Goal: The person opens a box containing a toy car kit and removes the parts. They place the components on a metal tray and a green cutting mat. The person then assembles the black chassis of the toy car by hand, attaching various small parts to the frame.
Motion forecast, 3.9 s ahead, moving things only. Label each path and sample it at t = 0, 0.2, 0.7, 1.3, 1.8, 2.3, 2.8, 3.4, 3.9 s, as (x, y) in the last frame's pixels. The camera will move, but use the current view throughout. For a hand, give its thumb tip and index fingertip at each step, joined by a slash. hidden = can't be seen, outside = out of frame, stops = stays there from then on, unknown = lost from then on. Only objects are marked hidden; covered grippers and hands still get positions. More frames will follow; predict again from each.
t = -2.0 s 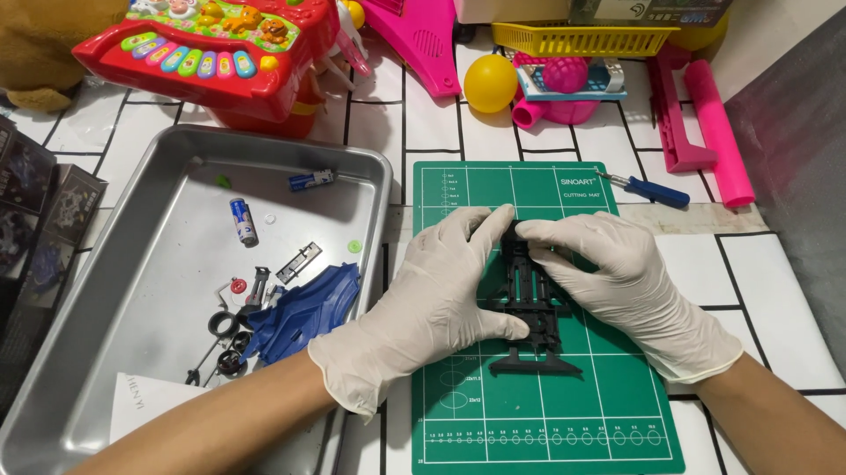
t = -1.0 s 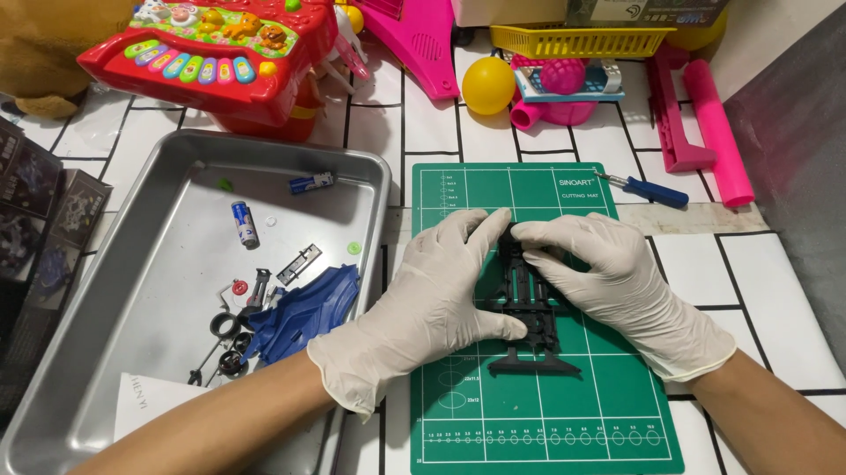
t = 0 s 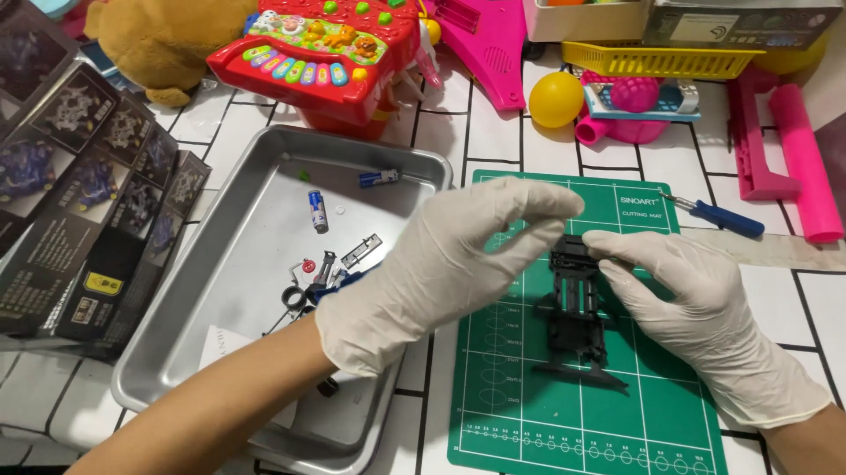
left hand: (558, 233)/(571, 208) (466, 176)/(480, 157) (324, 275)/(354, 263) (380, 243)/(398, 220) (568, 253)/(579, 230) (575, 256)/(577, 226) (561, 265)/(574, 224) (564, 292)/(572, 243) (563, 294)/(564, 251)
right hand: (603, 260)/(597, 241) (605, 258)/(599, 241) (602, 257)/(596, 241) (600, 263)/(594, 246) (594, 278)/(610, 236) (580, 261)/(584, 238) (593, 259)/(585, 250) (589, 269)/(581, 254) (589, 270)/(579, 256)

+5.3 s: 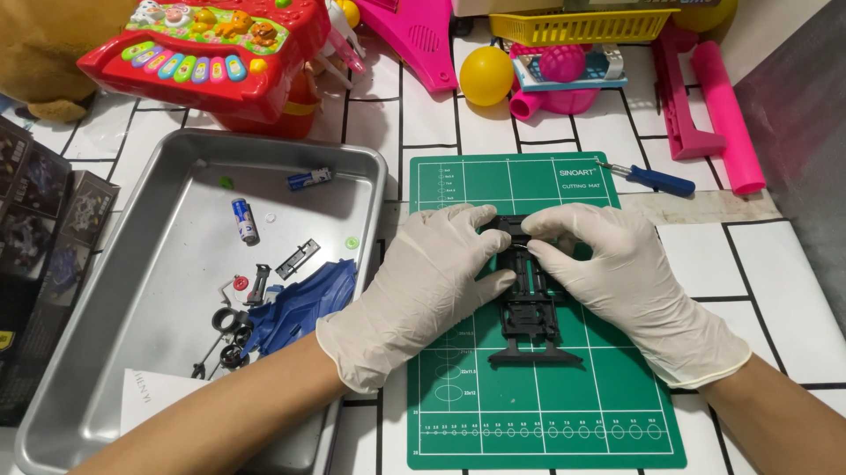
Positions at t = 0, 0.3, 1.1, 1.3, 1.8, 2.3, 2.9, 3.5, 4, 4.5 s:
flat black rectangular cover plate: (297, 257) (297, 257) (297, 257) (297, 257) (297, 257) (297, 257) (297, 257) (297, 257) (303, 255) (308, 243)
left hand: (505, 280)/(500, 248) (505, 279)/(501, 247) (506, 276)/(504, 245) (508, 277)/(505, 246) (506, 280)/(507, 243) (513, 269)/(514, 239) (511, 219)/(512, 205) (272, 235)/(282, 212) (284, 268)/(293, 263) (302, 269)/(293, 260)
right hand: (534, 240)/(525, 229) (534, 240)/(527, 225) (531, 241)/(524, 226) (530, 242)/(522, 226) (532, 240)/(522, 224) (541, 230)/(530, 215) (561, 221)/(551, 198) stops

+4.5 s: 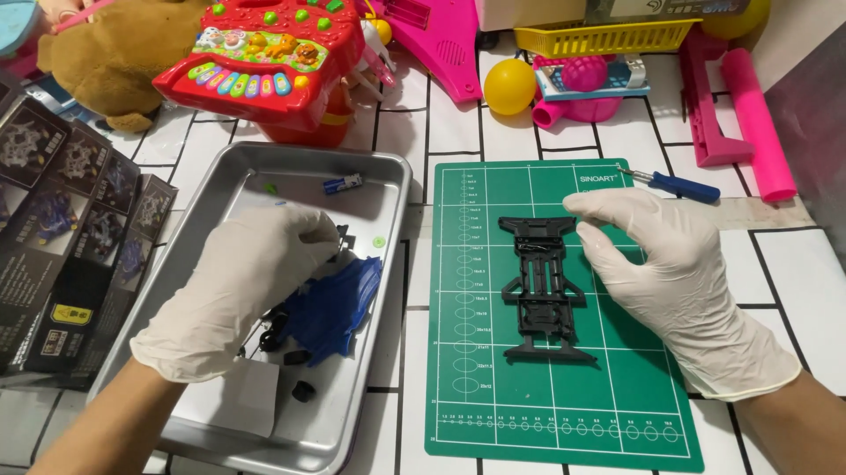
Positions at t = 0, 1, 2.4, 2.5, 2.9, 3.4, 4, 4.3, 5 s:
flat black rectangular cover plate: (344, 239) (541, 238) stops
left hand: (338, 261)/(330, 253) (520, 241)/(526, 238) (524, 288)/(539, 214) (524, 288)/(535, 217) (518, 277)/(528, 224) (521, 281)/(524, 228) stops
right hand: (584, 218)/(575, 202) (555, 247)/(569, 195) (568, 241)/(562, 230) (568, 241)/(560, 230) (563, 244)/(556, 232) (560, 248)/(550, 232) (561, 240)/(549, 233) (558, 240)/(555, 232) (557, 242)/(556, 230)

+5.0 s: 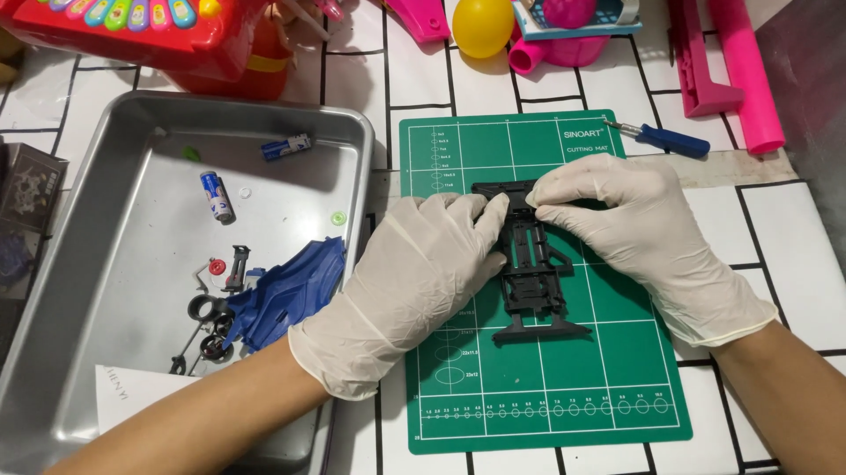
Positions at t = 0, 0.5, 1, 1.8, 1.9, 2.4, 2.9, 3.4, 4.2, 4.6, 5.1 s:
flat black rectangular cover plate: (520, 203) (518, 205) (518, 207) (517, 206) (519, 206) (516, 206) (515, 204) (503, 206) stops
blue and white AA battery: (217, 197) (217, 197) (217, 197) (217, 197) (217, 197) (217, 197) (217, 197) (216, 198) (214, 200) (216, 223) (263, 154)
left hand: (501, 255)/(499, 195) (503, 248)/(503, 196) (501, 253)/(500, 200) (494, 251)/(499, 192) (493, 251)/(499, 192) (495, 250)/(497, 192) (494, 247)/(496, 193) (299, 174)/(310, 181) (207, 226)/(225, 168) (210, 235)/(207, 216) (230, 252)/(238, 255)

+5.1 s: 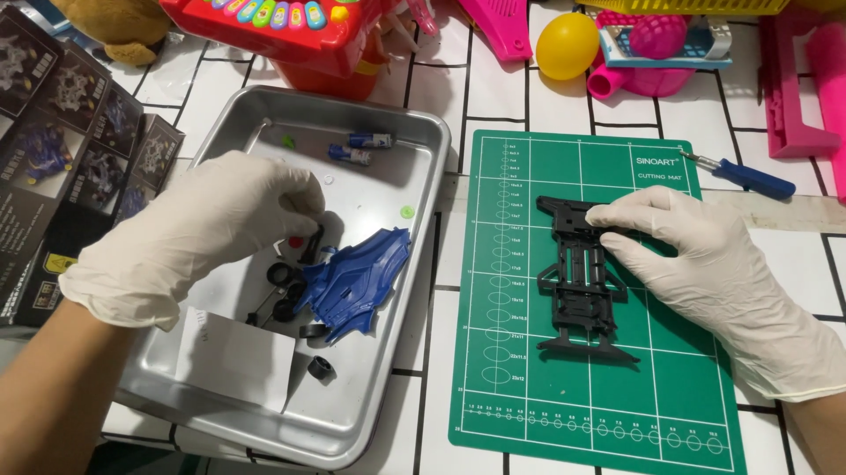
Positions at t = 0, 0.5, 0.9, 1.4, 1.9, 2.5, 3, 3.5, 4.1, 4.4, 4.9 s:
black plastic bar clip: (312, 244) (314, 242) (324, 227) hidden hidden hidden hidden (271, 238) stops
thin bent metal contact strip: hidden hidden hidden hidden hidden hidden (366, 226) (469, 238) (616, 257) hidden hidden
left hand: (316, 230)/(321, 234) (318, 223)/(308, 252) (300, 212)/(315, 211) (284, 226)/(307, 240) (274, 256)/(289, 263) (273, 245)/(299, 261) (336, 225)/(341, 235) (620, 243)/(638, 239) (582, 263)/(589, 227) (541, 342)/(558, 282) (565, 353)/(568, 271)
right hand: (604, 242)/(593, 215) (605, 242)/(593, 216) (604, 243)/(594, 215) (603, 244)/(593, 215) (604, 243)/(594, 215) (604, 244)/(592, 214) (608, 244)/(594, 213) (643, 257)/(655, 236) (625, 254)/(621, 226) (610, 293)/(600, 277) (599, 293)/(588, 281)

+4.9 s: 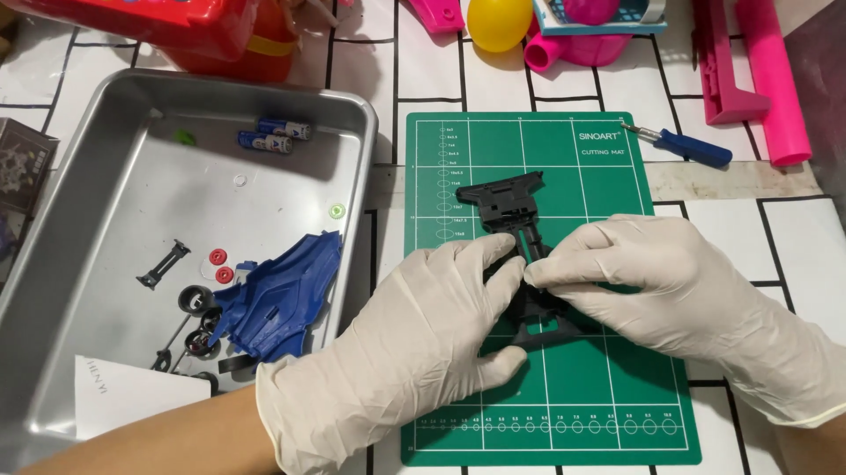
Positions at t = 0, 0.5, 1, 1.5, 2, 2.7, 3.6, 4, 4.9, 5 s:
left hand: (518, 354)/(514, 267) (510, 344)/(518, 260) (504, 342)/(513, 275) (501, 344)/(521, 243) (502, 343)/(525, 244) (502, 340)/(523, 235) stops
right hand: (548, 288)/(535, 277) (544, 274)/(526, 274) (539, 272)/(523, 267) (556, 261)/(522, 269) (534, 285)/(524, 270) (532, 260)/(525, 256) (537, 276)/(529, 260) (556, 257)/(527, 242) (543, 289)/(514, 277) (541, 291)/(513, 279)

